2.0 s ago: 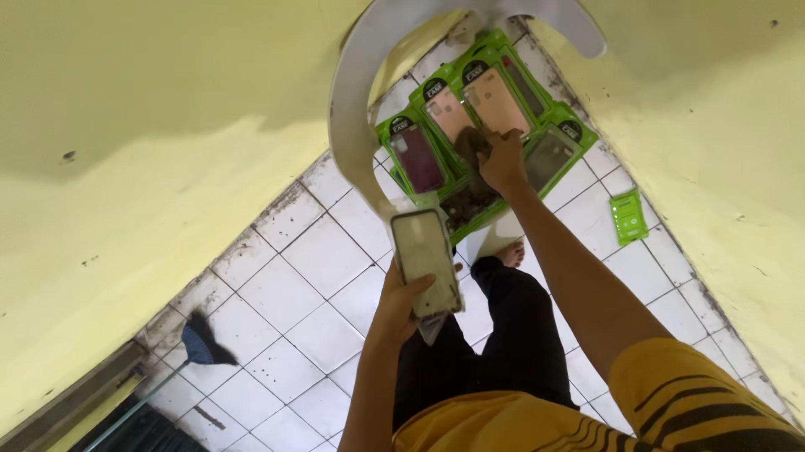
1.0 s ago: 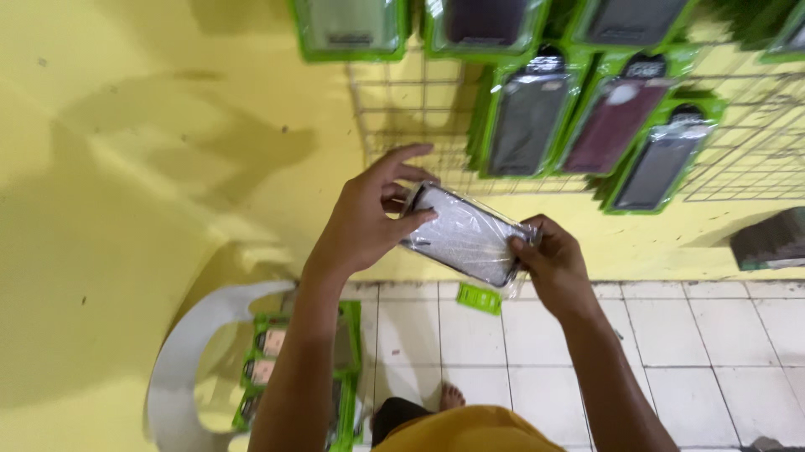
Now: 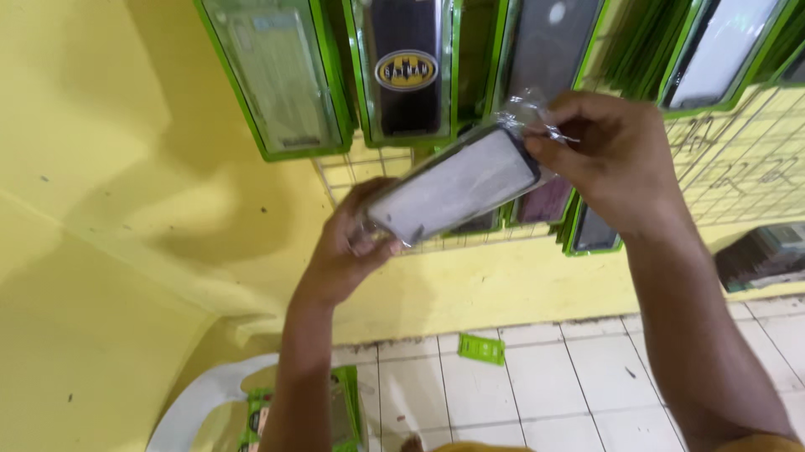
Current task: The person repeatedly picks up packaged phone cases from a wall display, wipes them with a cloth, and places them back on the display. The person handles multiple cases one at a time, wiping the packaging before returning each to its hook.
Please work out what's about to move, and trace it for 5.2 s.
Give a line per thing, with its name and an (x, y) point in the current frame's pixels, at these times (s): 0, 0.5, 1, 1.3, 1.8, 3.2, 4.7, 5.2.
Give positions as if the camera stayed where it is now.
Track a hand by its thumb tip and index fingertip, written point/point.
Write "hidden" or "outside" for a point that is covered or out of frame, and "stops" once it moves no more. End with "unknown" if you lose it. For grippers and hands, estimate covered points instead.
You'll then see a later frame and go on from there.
black-rimmed phone case in clear plastic wrap: (450, 186) (477, 130) (473, 7) outside outside hidden hidden hidden
dark brown cloth: hidden hidden hidden hidden hidden hidden (346, 362) (381, 356)
black phone case in green packaging: (340, 408) (340, 408) (340, 408) (340, 408) (340, 408) (340, 408) (340, 408) (323, 374)
left hand: (401, 246)/(388, 180) (445, 275)/(455, 200) (428, 112)/(412, 54) (506, 23)/outside unknown
right hand: (533, 143)/(534, 127) (479, 15)/outside outside outside outside (289, 300)/(259, 269) (387, 349)/(380, 351) (417, 353)/(411, 351)

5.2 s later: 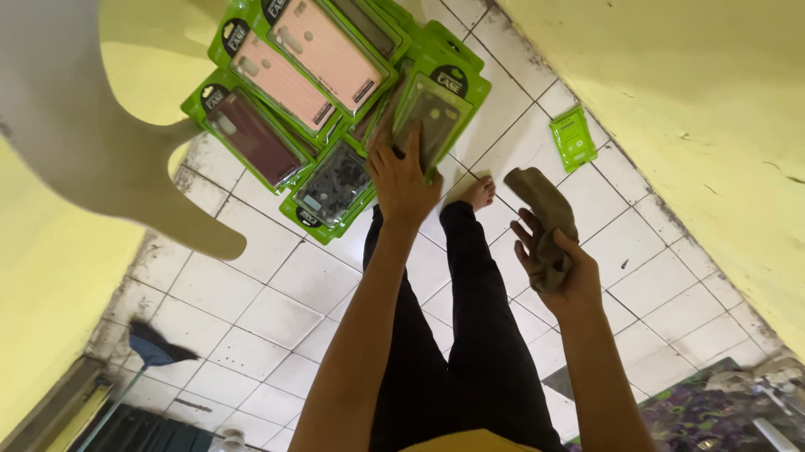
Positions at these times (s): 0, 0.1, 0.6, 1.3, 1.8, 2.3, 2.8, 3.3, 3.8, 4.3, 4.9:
dark brown cloth: (547, 226) (546, 230) (543, 156) (576, 148) (512, 232) (361, 130) (422, 164) (381, 123) (371, 189) stops
black phone case in green packaging: (431, 116) (449, 135) (492, 231) (458, 172) (448, 219) (387, 200) (267, 218) (330, 246) (572, 230) hidden hidden
left hand: (433, 174)/(412, 122) (449, 194)/(427, 136) (461, 208)/(496, 187) (392, 143)/(429, 110) (391, 141)/(471, 120) (351, 122)/(413, 87) (236, 192)/(284, 165) (305, 218)/(345, 202) (524, 162)/(540, 165) unknown
right hand: (558, 236)/(542, 211) (559, 237)/(549, 212) (497, 194)/(537, 132) (551, 155)/(553, 121) (483, 229)/(500, 200) (378, 211)/(373, 157) (434, 159)/(446, 154) (414, 130)/(420, 113) (584, 233)/(567, 198) outside unknown

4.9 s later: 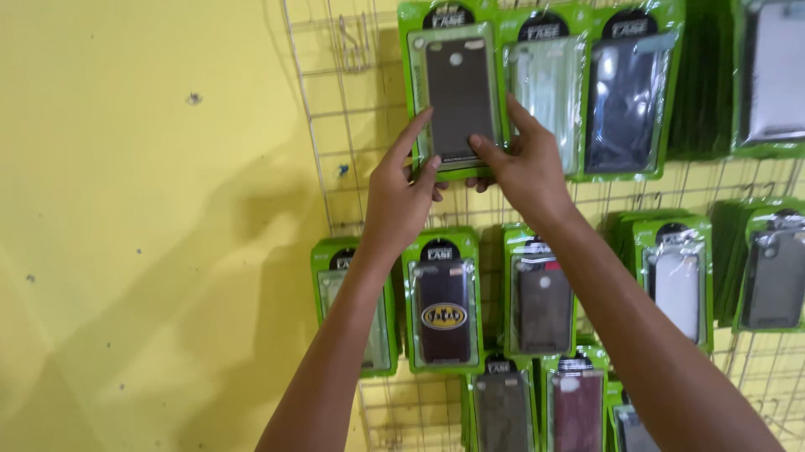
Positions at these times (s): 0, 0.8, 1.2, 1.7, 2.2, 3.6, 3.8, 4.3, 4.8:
black phone case in green packaging: (455, 90) (446, 118) (445, 150) hidden hidden hidden hidden hidden hidden
left hand: (440, 162)/(426, 106) (430, 175)/(416, 132) (436, 203)/(414, 162) (366, 324)/(360, 305) outside outside outside outside outside
right hand: (472, 141)/(507, 97) (459, 178)/(468, 170) (467, 190)/(465, 194) (449, 320)/(435, 318) outside outside outside outside outside

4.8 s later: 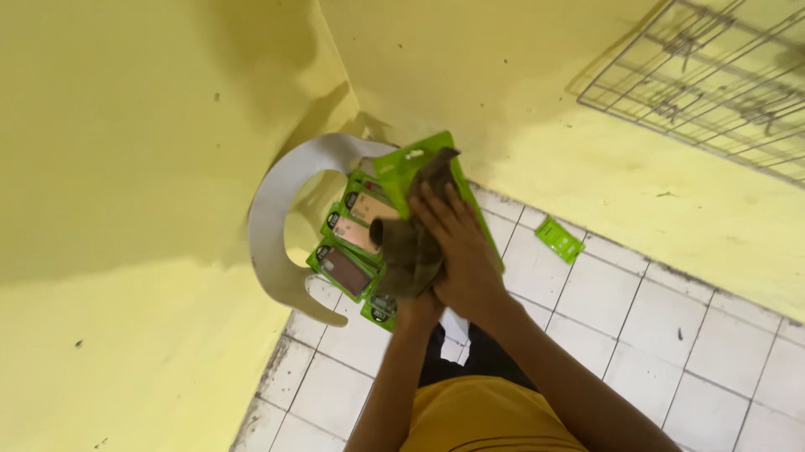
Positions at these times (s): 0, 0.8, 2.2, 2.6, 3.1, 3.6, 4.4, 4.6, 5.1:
dark brown cloth: (410, 245) (416, 300) (383, 297) (385, 261) (356, 260) stops
red-edged gray phone case in green packaging: (436, 207) (408, 201) (300, 282) (336, 369) (410, 299) (732, 199) hidden hidden hidden
left hand: (432, 240)/(435, 223) (382, 225)/(434, 205) (230, 289)/(254, 254) (298, 370)/(296, 343) (385, 299)/(361, 270) outside unknown
right hand: (421, 262)/(411, 194) (431, 295)/(422, 256) (405, 311)/(384, 296) (394, 272)/(408, 272) (451, 250)/(437, 252) (759, 342)/(774, 300) unknown

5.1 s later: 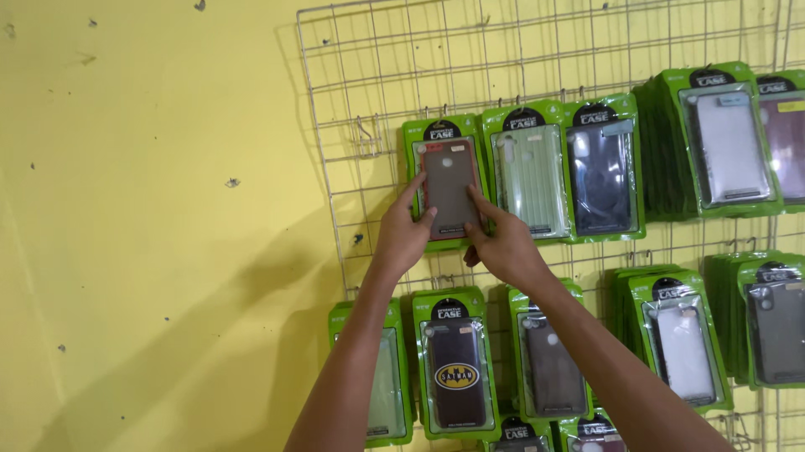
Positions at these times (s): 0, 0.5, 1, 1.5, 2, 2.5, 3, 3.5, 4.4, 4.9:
left hand: (434, 210)/(421, 172) (432, 268)/(413, 221) outside outside outside outside outside outside outside outside
right hand: (466, 229)/(469, 186) (466, 288)/(476, 236) outside outside outside outside outside outside outside outside

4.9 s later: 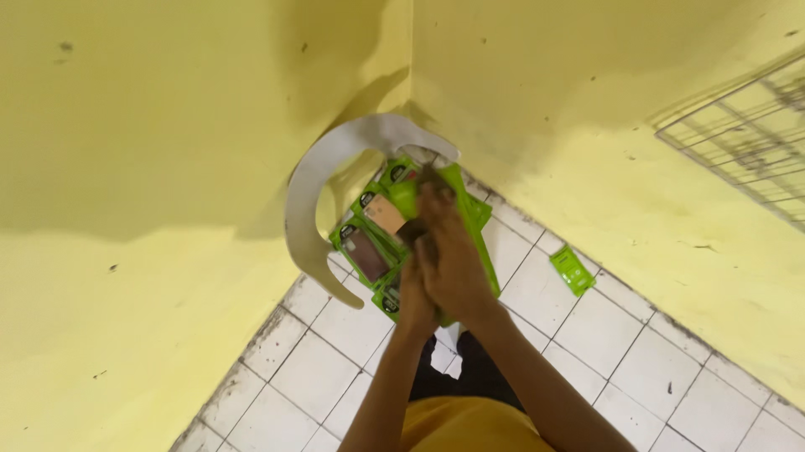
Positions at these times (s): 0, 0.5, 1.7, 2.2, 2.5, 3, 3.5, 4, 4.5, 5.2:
dark brown cloth: (428, 207) (441, 270) (435, 202) (361, 304) (391, 277) (389, 248) (389, 248) hidden hidden hidden
peach-pink phone case in green packaging: (450, 236) (412, 209) (448, 212) (298, 225) (330, 290) (378, 287) (709, 280) hidden hidden hidden
left hand: (415, 252)/(432, 233) (387, 210)/(405, 193) (414, 205)/(445, 193) (282, 229)/(298, 212) (313, 296)/(331, 286) (351, 287)/(367, 282) (647, 242)/(642, 247) unknown
right hand: (416, 240)/(414, 197) (453, 289)/(449, 240) (430, 214)/(426, 156) (390, 293)/(363, 257) (402, 260)/(394, 237) (423, 269)/(423, 253) (664, 366)/(696, 319) unknown

